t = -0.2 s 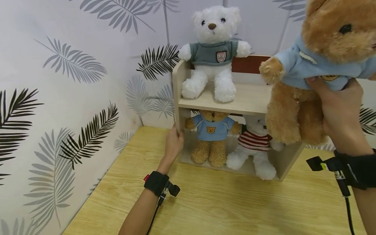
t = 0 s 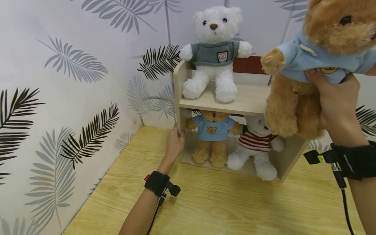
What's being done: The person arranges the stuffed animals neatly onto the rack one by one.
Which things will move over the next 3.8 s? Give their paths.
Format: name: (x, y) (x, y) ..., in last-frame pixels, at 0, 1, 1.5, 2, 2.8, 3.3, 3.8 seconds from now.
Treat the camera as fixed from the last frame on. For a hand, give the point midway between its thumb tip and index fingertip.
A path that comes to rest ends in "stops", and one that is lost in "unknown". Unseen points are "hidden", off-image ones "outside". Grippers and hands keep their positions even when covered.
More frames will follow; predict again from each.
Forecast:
large brown teddy bear in light blue hoodie: (319, 66) (302, 54) (295, 52) (293, 52) (289, 55) (288, 57) hidden
right hand: (308, 69) (298, 57) (290, 56) (288, 58) (280, 65) (278, 68) unknown

